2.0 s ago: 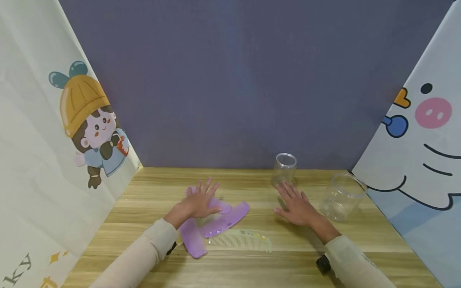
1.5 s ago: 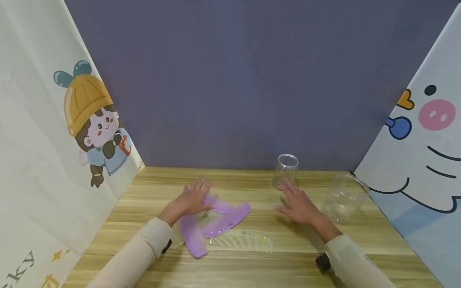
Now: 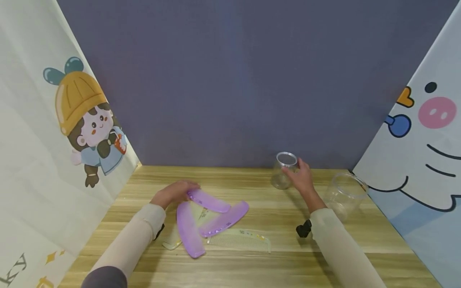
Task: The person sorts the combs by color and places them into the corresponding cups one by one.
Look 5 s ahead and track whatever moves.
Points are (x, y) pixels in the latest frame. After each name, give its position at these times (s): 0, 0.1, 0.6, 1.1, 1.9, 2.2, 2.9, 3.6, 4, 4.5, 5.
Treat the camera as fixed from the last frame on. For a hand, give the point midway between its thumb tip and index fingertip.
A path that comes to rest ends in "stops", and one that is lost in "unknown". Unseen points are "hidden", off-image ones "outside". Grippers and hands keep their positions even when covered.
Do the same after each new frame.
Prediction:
purple comb: (209, 201) (209, 201) (208, 201) (208, 201) (214, 190) (220, 184) (230, 172) (243, 164) (248, 161) (252, 160) (261, 160)
left hand: (194, 194) (194, 194) (192, 193) (193, 194) (197, 187) (202, 182) (212, 174) (224, 166) (231, 162) (237, 160) (245, 159)

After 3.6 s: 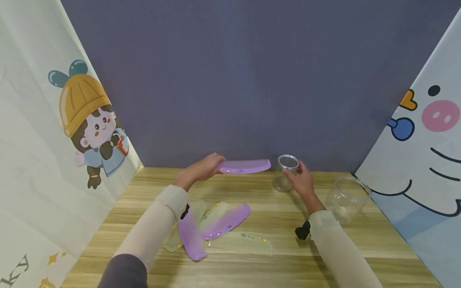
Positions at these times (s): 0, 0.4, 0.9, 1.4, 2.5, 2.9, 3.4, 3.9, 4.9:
purple comb: (244, 166) (250, 163) (254, 162) (262, 162) (275, 156) (287, 168) stops
left hand: (226, 168) (233, 164) (238, 162) (247, 161) (267, 143) (263, 149) (242, 163) (226, 179) (189, 204)

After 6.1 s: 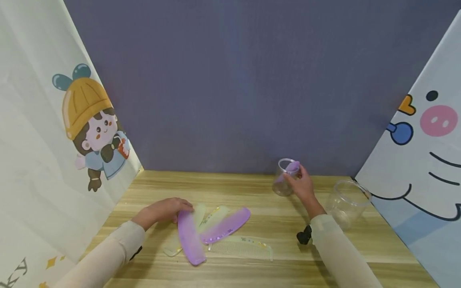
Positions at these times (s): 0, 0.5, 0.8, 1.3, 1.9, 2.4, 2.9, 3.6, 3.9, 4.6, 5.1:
purple comb: (189, 237) (191, 236) (191, 237) (192, 239) (195, 235) (208, 218) (216, 203) (228, 189) (234, 179) (251, 169) (263, 164)
left hand: (184, 216) (182, 217) (181, 220) (181, 222) (183, 222) (190, 213) (197, 203) (210, 193) (217, 186) (236, 175) (251, 168)

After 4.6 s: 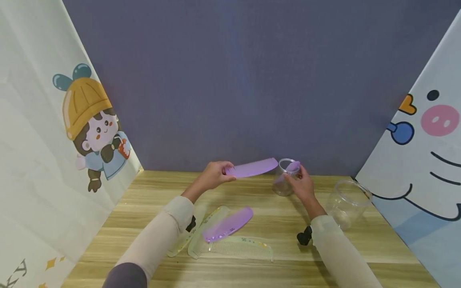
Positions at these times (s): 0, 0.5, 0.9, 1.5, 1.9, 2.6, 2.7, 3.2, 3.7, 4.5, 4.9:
purple comb: (251, 169) (263, 164) (270, 162) (280, 158) (287, 160) (293, 155) (294, 156) (289, 170) stops
left hand: (236, 175) (252, 168) (262, 165) (273, 158) (284, 156) (296, 150) (295, 152) (285, 161) (265, 175) (235, 200) (227, 211)

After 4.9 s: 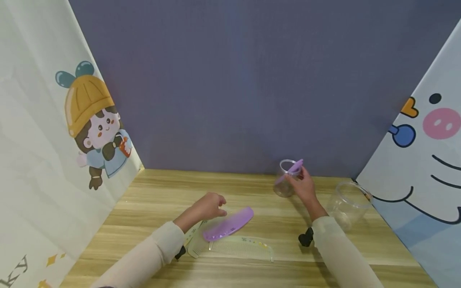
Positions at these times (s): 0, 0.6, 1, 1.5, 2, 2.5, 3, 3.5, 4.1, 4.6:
purple comb: (229, 225) (229, 225) (229, 225) (234, 227) (236, 227) (238, 226) (240, 226) (239, 218) (239, 212) (239, 207)
left hand: (228, 211) (218, 229) (217, 238) (216, 240) (213, 241) (211, 240) (212, 237) (214, 224) (218, 218) (220, 209)

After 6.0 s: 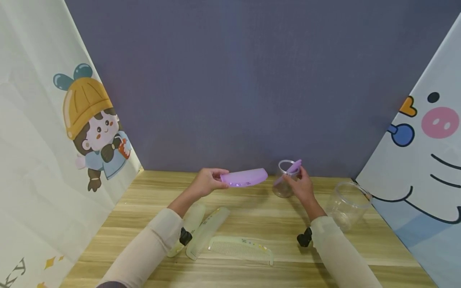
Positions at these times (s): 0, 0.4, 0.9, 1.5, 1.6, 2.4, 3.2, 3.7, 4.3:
purple comb: (243, 178) (252, 170) (262, 166) (270, 163) (271, 162) (283, 157) (294, 168) stops
left hand: (230, 181) (239, 173) (252, 166) (260, 160) (262, 159) (278, 148) (286, 166) (258, 180) (233, 197)

